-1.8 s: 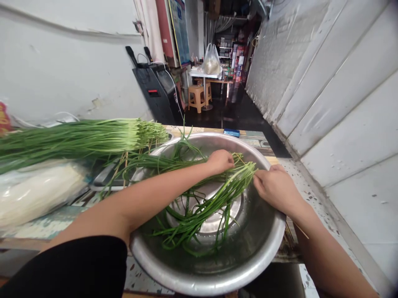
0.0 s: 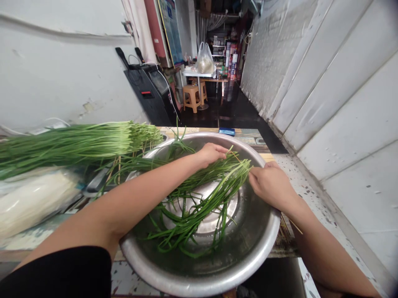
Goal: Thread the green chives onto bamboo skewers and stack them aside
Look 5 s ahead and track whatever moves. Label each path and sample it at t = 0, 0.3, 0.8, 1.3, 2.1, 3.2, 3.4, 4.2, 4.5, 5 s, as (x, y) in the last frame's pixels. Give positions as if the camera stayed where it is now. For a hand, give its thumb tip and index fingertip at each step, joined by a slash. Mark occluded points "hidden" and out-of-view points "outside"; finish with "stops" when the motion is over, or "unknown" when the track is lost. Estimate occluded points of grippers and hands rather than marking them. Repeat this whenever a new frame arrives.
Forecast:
left hand: (225, 157)/(231, 152) (225, 157)/(231, 152) (227, 158)/(232, 153) (222, 154)/(222, 154) (230, 156)/(230, 153) (232, 158)/(234, 155) (230, 160)/(236, 159) (228, 154)/(230, 153) stops

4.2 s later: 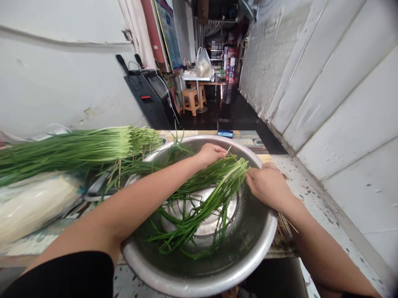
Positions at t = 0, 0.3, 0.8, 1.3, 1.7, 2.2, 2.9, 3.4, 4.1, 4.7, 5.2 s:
left hand: (226, 156)/(228, 155) (227, 155)/(229, 153) (226, 156)/(229, 154) (227, 156)/(229, 154) (226, 155)/(229, 154) (227, 156)/(229, 153) (226, 157)/(229, 154) (217, 155)/(219, 155) (212, 160)/(213, 162) (212, 157)/(211, 159) (215, 154)/(215, 152)

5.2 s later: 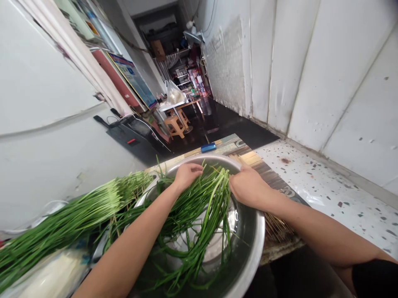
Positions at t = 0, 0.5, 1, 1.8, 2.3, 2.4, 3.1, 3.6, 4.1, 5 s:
left hand: (202, 171)/(202, 169) (204, 172)/(202, 158) (208, 175)/(207, 169) (205, 169)/(206, 166) (206, 166)/(207, 164) (206, 166)/(207, 165) (208, 168)/(210, 165) stops

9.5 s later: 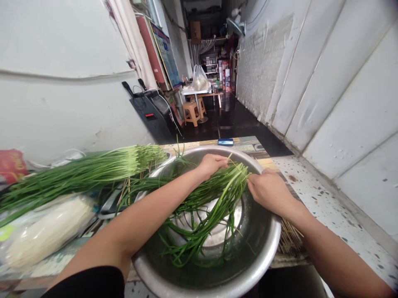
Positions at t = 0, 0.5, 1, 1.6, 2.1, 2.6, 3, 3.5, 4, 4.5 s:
left hand: (229, 162)/(230, 161) (227, 169)/(234, 167) (214, 173)/(212, 172) (211, 169)/(213, 170) (219, 167)/(221, 168) (222, 164)/(226, 162) (228, 161)/(229, 162) stops

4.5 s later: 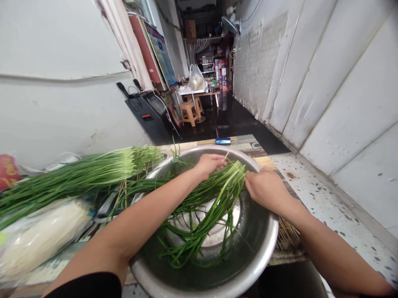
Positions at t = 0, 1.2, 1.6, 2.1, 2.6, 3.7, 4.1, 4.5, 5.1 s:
left hand: (225, 162)/(226, 159) (228, 169)/(231, 165) (224, 173)/(225, 171) (219, 165)/(221, 156) (218, 167)/(220, 167) (226, 163)/(225, 160) stops

